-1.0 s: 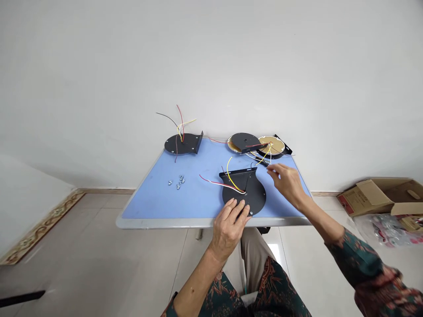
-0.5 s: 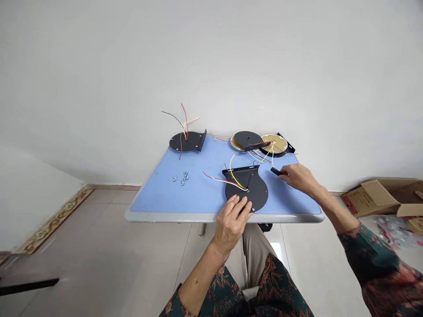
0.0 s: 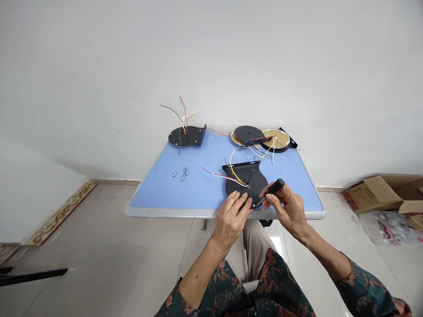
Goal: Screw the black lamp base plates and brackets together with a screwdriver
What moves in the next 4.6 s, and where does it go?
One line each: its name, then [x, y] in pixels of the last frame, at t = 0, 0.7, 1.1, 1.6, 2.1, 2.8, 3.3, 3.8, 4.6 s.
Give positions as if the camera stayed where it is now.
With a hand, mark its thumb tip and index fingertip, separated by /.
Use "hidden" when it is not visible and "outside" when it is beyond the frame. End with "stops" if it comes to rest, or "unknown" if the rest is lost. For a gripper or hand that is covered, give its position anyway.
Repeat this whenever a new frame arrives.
black-handled screwdriver: [270, 192] [268, 193] [264, 196] [262, 195] [258, 191] [261, 192] [260, 192] [260, 192] [257, 192]
right hand: [267, 195]/[267, 193] [265, 196]/[265, 196] [258, 200]/[259, 201] [254, 200]/[259, 200] [255, 191]/[254, 192] [254, 191]/[256, 191] [256, 191]/[256, 190] [259, 189]/[255, 188] [253, 192]/[250, 190]

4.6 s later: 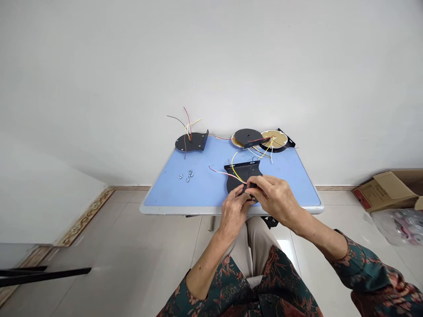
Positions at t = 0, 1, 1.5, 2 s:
black-handled screwdriver: [252, 188] [263, 184] [274, 159] hidden
left hand: [249, 198]/[253, 196] [253, 200]/[254, 194] [188, 180]/[189, 177] [189, 179]/[192, 175]
right hand: [248, 187]/[246, 186] [266, 177]/[264, 174] [278, 145]/[280, 148] unknown

